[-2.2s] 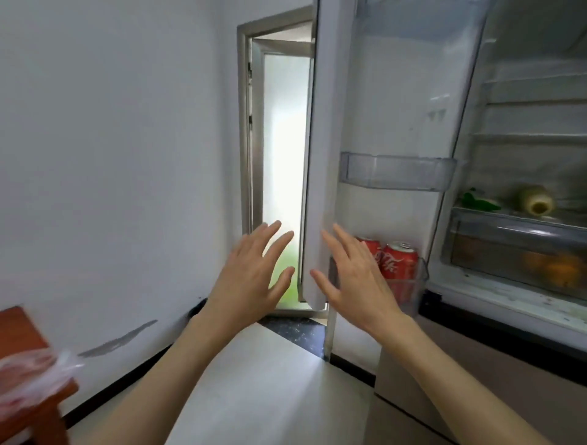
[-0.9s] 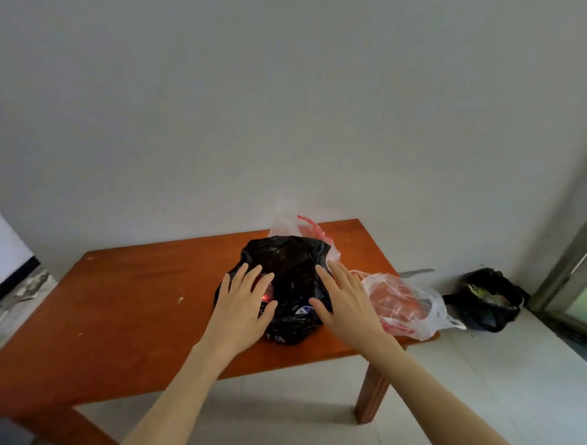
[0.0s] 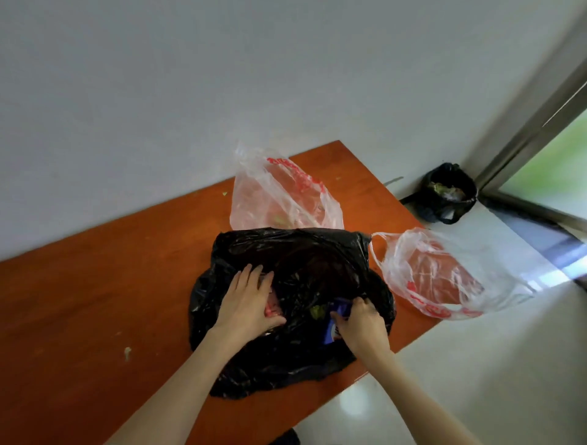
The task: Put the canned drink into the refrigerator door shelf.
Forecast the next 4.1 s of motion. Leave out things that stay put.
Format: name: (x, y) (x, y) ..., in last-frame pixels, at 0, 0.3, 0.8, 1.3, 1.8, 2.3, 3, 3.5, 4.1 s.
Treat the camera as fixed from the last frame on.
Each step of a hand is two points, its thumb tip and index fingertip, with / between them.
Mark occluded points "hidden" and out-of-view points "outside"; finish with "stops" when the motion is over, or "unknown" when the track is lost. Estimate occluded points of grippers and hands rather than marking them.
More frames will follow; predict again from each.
red Coca-Cola can: (271, 304) (271, 306) (267, 311) (273, 312) (272, 302) (367, 321) hidden hidden hidden
blue Pepsi can: (337, 319) (328, 320) (314, 321) (317, 321) (328, 312) (473, 349) hidden hidden hidden
left hand: (288, 315)/(271, 264) (281, 329)/(273, 268) (281, 305)/(254, 273) (286, 308)/(254, 278) (291, 299)/(254, 265) (378, 319)/(370, 302) unknown
right hand: (332, 311)/(349, 312) (314, 319)/(344, 301) (300, 316)/(330, 305) (299, 322)/(327, 308) (314, 316)/(338, 282) (472, 343)/(491, 319) unknown

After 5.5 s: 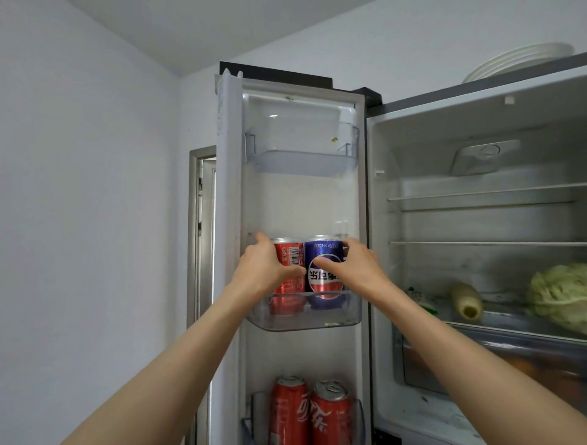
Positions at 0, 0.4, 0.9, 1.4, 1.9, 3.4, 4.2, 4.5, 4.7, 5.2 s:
left hand: (305, 268)/(271, 243) (296, 260)/(276, 251) (282, 264)/(273, 238) (56, 394)/(75, 330) unknown
right hand: (313, 259)/(332, 243) (326, 262)/(340, 238) (319, 264)/(328, 235) (111, 374)/(148, 298) unknown

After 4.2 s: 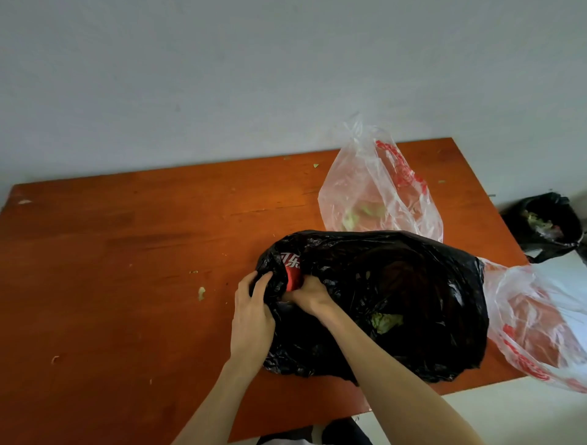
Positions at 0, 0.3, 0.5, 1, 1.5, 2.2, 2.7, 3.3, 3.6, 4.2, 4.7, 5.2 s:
red Coca-Cola can: (292, 273) (298, 278) (317, 294) (514, 431) hidden hidden hidden hidden hidden hidden hidden hidden
left hand: (258, 302)/(268, 269) (260, 301)/(271, 269) (269, 305)/(279, 273) (453, 425)/(474, 353) unknown
right hand: (281, 298)/(287, 289) (289, 300)/(312, 268) (311, 290)/(329, 274) (523, 409)/(538, 369) unknown

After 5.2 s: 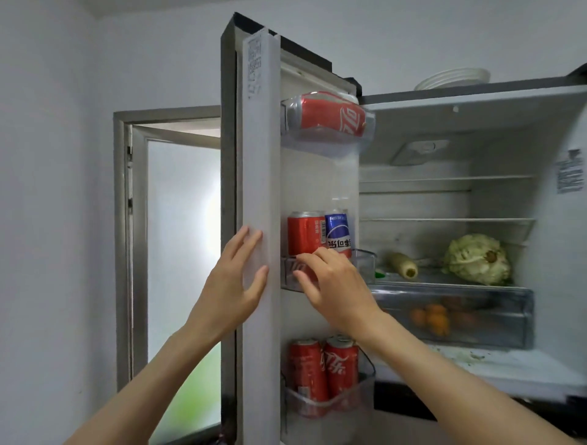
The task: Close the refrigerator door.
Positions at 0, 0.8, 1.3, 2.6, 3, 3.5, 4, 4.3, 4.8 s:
refrigerator door with torn white paper: (293, 243) (406, 242) (423, 236) (406, 232) (471, 239) stops
refrigerator door with blue energy label: outside outside outside outside outside outside outside outside (577, 229)
left hand: (270, 265)/(263, 222) (417, 276)/(388, 216) (467, 270)/(467, 230) (479, 282)/(476, 249) outside outside outside/(580, 247) (524, 276)/(516, 245) (422, 266)/(414, 242)
right hand: (295, 275)/(298, 264) (471, 263)/(465, 243) (476, 300)/(480, 253) (538, 301)/(542, 267) outside outside outside outside (502, 261)/(510, 233)

